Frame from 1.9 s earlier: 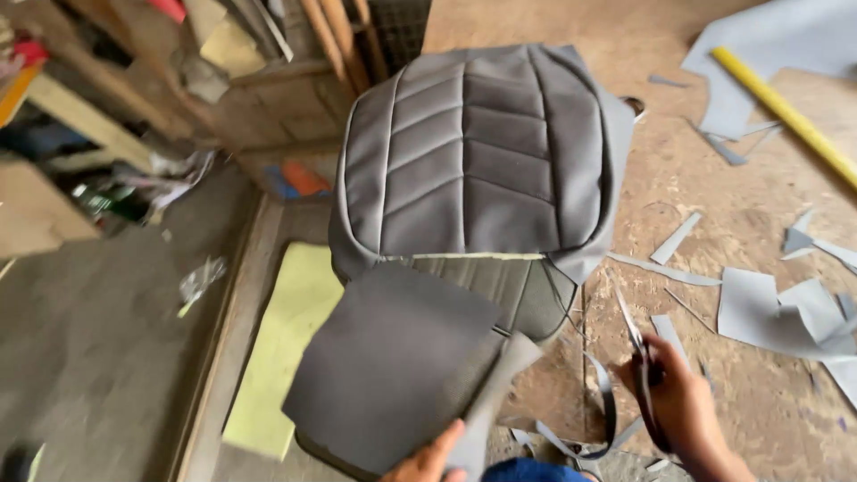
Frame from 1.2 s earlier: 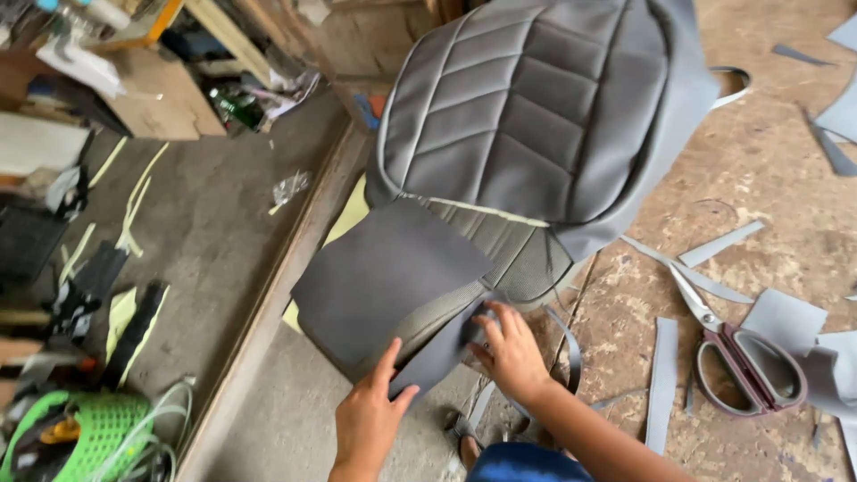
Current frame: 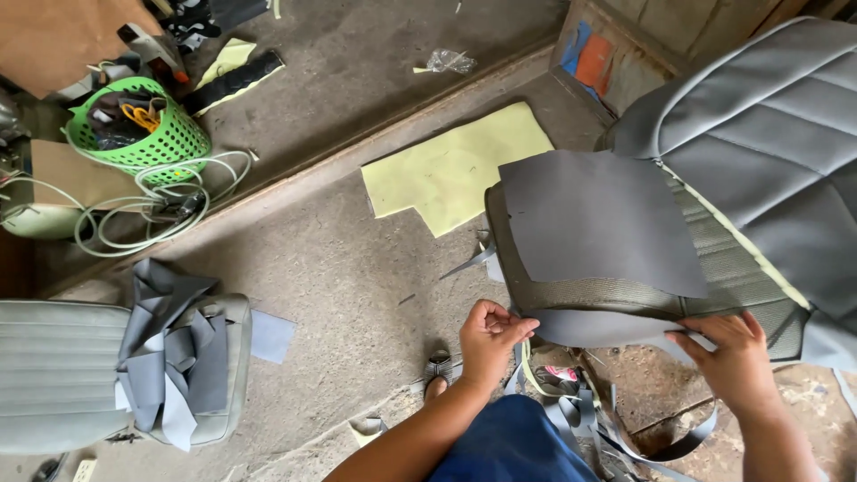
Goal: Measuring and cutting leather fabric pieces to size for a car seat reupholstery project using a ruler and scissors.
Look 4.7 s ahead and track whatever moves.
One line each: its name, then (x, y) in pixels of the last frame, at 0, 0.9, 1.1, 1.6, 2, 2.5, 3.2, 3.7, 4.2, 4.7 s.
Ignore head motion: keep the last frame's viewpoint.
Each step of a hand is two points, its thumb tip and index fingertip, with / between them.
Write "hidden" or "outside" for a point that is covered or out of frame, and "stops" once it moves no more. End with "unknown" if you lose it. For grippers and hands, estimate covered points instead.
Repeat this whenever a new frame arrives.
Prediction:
curved gray leather panel: (605, 329) (616, 323) (627, 323) (604, 321) (589, 324) (590, 322) (600, 320) (676, 366) (768, 431) (844, 437)
left hand: (532, 324)/(510, 324) (548, 324)/(575, 322) (561, 328)/(572, 321) (564, 331)/(574, 322) (543, 328)/(521, 327) (538, 324)/(516, 328) (542, 320)/(555, 320) (699, 417)/(715, 408) (776, 466)/(764, 444) outside/(845, 438)
right hand: (672, 341)/(683, 324) (633, 356)/(662, 322) (686, 327)/(676, 318) (672, 346)/(651, 303) (644, 339)/(655, 309) (644, 339)/(657, 307) (645, 332)/(660, 310) (711, 389)/(654, 391) outside outside

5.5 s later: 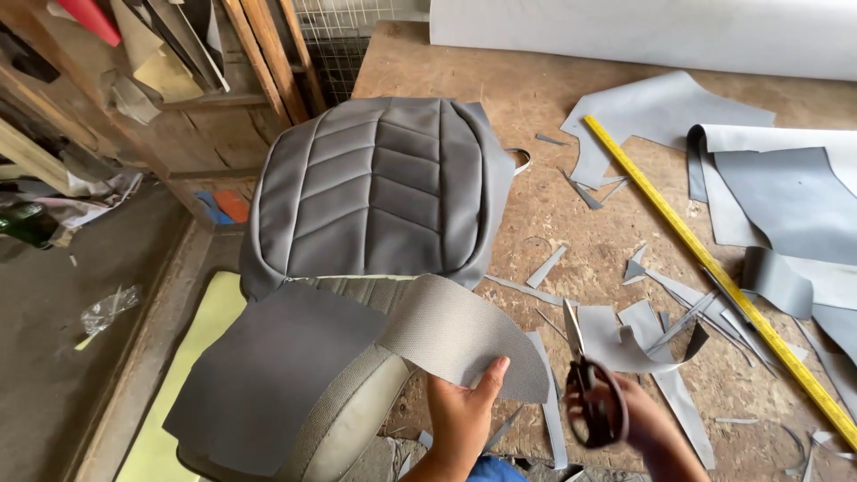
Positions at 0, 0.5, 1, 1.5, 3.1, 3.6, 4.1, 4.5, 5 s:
maroon-handled scissors: (585, 375) (580, 439) (589, 439) (611, 437) hidden outside (794, 276) (692, 308) (580, 310)
curved gray leather panel: (462, 337) (491, 336) (499, 332) (529, 351) hidden outside (781, 289) (667, 314) (562, 358)
rectangular gray leather strip: (803, 281) (803, 281) (803, 281) (803, 281) (803, 281) (782, 261) (590, 342) (572, 376) (496, 409)
left hand: (503, 362)/(471, 334) (528, 365)/(501, 336) (537, 366)/(512, 335) (553, 411)/(542, 371) (689, 185)/(693, 178) (727, 280)/(701, 252) (609, 436)/(618, 425) (579, 458)/(567, 474) (453, 417)/(464, 404)
right hand: (588, 399)/(572, 379) (562, 466)/(553, 425) (569, 471)/(563, 442) (607, 463)/(589, 424) unknown

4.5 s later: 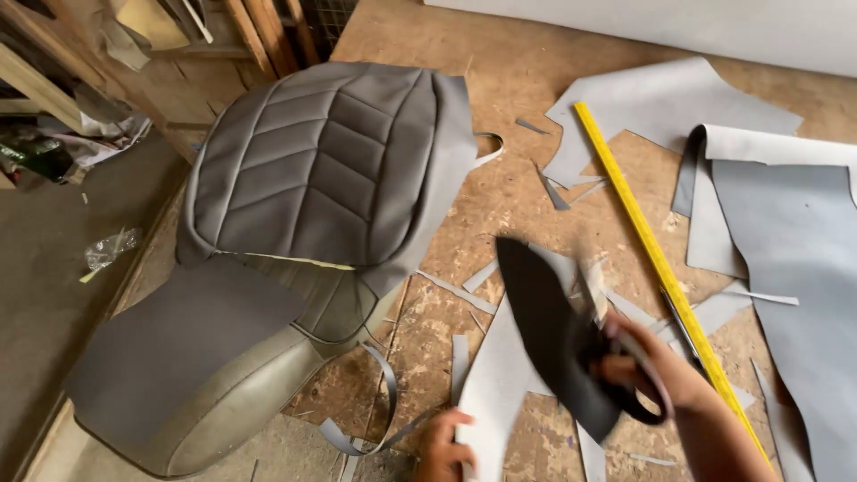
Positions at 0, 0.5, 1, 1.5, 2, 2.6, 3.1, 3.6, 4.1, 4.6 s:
maroon-handled scissors: (605, 328) (515, 312) (560, 273) (566, 302) (565, 287) (562, 288) (563, 285) (562, 281) (566, 415) (484, 465)
curved gray leather panel: (556, 335) (475, 361) (496, 330) (499, 335) (496, 335) (496, 333) (498, 333) stops
rectangular gray leather strip: (498, 375) (408, 398) (452, 384) (458, 391) (458, 391) (458, 391) (458, 391) (458, 391) (440, 392) (428, 400)
left hand: (482, 457)/(467, 470) (361, 399)/(376, 388) (439, 358)/(424, 330) (452, 364)/(432, 351) (437, 373)/(430, 374) (435, 376)/(432, 375) (435, 377)/(427, 377) (436, 381)/(426, 378) (434, 442)/(431, 416) (422, 439)/(426, 434)
right hand: (601, 367)/(606, 343) (498, 313)/(492, 316) (548, 281)/(559, 263) (557, 308)/(565, 293) (566, 298)/(566, 276) (553, 302)/(559, 277) (563, 302)/(559, 275) (561, 300)/(558, 273) (545, 418)/(534, 425) (457, 464)/outside

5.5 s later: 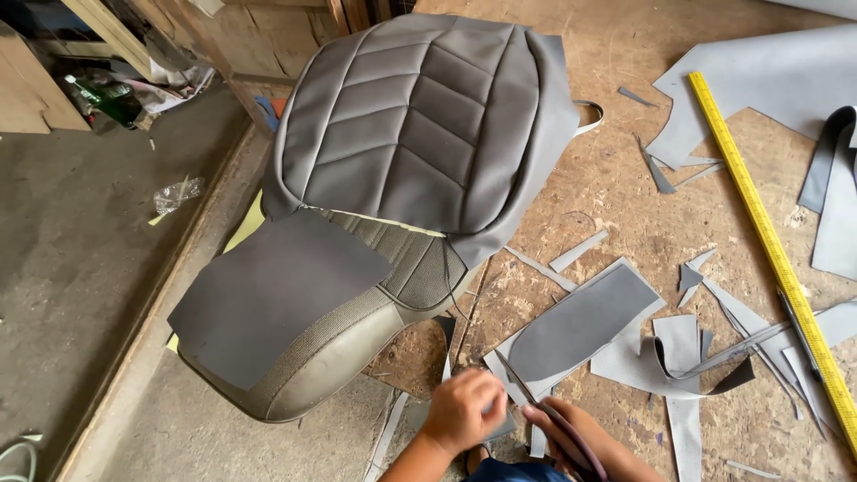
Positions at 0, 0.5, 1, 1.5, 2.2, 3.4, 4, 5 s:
maroon-handled scissors: (546, 415) (649, 404) stops
black and silver pen: (798, 335) (798, 335) (791, 323) (652, 345) (406, 384) (728, 329) (619, 311) (677, 290)
gray leather offcut: (493, 426) (451, 374) stops
left hand: (502, 390)/(504, 394) (517, 364)/(515, 364) (540, 406)/(538, 414) (419, 431)/(417, 430) (393, 446)/(389, 447) (550, 345)/(557, 340) (560, 359)/(558, 359) (545, 353)/(551, 345)
right hand: (525, 408)/(535, 427) (744, 404)/(736, 382) (787, 346)/(801, 352) (687, 364)/(660, 342) (399, 380)/(391, 374) (698, 316)/(683, 300) (600, 317)/(598, 325) (654, 288)/(641, 285)

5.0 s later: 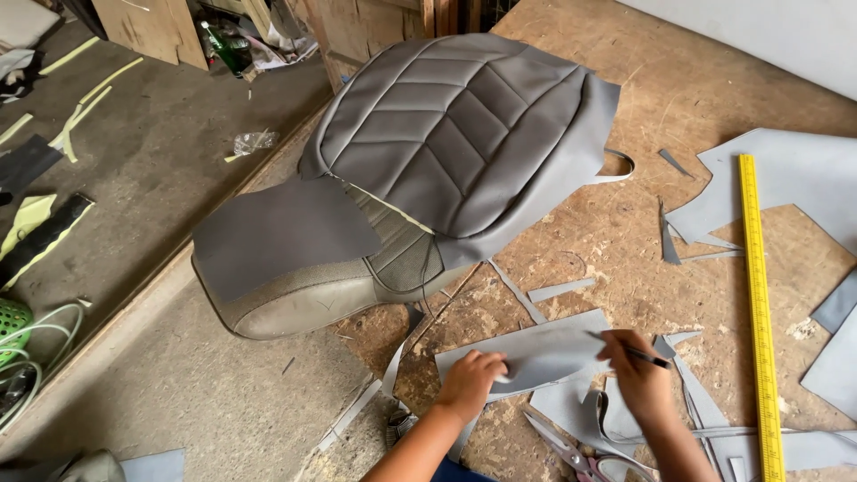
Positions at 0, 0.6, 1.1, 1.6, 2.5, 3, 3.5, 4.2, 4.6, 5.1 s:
maroon-handled scissors: (576, 459) (576, 459) (593, 472) outside outside outside outside outside outside outside
curved gray leather panel: (546, 359) (546, 353) (536, 364) (550, 382) (553, 384) (551, 400) (540, 404) (528, 413) (520, 418) (511, 424)
rectangular gray leather strip: (525, 343) (533, 362) (517, 380) (542, 403) (546, 406) (552, 423) (537, 426) (522, 430) (513, 430) (502, 432)
black and silver pen: (632, 351) (724, 386) stops
left hand: (494, 370)/(502, 365) (494, 364)/(486, 336) (477, 368)/(485, 349) (507, 432)/(523, 425) (518, 419)/(524, 412) (519, 481)/(532, 468) outside/(517, 475) (487, 480)/(508, 451) outside/(500, 452) outside/(489, 456)
right hand: (613, 343)/(602, 337) (658, 421)/(660, 402) outside/(613, 452) outside outside outside outside outside outside outside

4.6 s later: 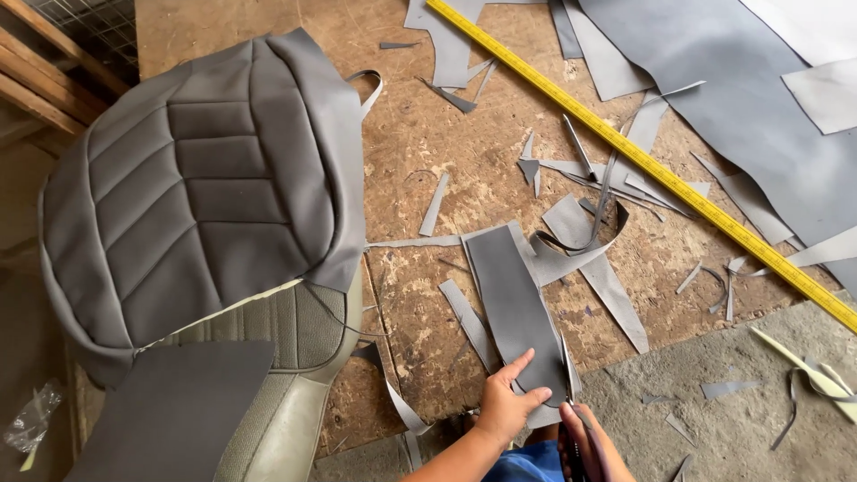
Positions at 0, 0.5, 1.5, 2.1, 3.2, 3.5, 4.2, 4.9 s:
maroon-handled scissors: (573, 408) (574, 402) (566, 382) (566, 355) (617, 282) (614, 318) (610, 374) (610, 370)
curved gray leather panel: (516, 315) (517, 326) (518, 351) (514, 351) (517, 361) (511, 316) (479, 293) (477, 293)
rectangular gray leather strip: (522, 328) (520, 338) (515, 362) (510, 357) (518, 367) (517, 324) (480, 297) (480, 298)
left hand: (549, 390)/(532, 352) (543, 405)/(531, 364) (535, 435)/(529, 387) (530, 445)/(527, 394) (462, 401)/(463, 402) (458, 300)/(450, 269) (562, 355)/(549, 334) (554, 349)/(556, 343)
right hand: (566, 406)/(563, 438) (560, 403)/(560, 418) (555, 381)/(562, 401) (558, 363)/(563, 359) (592, 272)/(600, 291) (595, 322)/(599, 338) (605, 385)/(608, 395) (598, 382)/(617, 388)

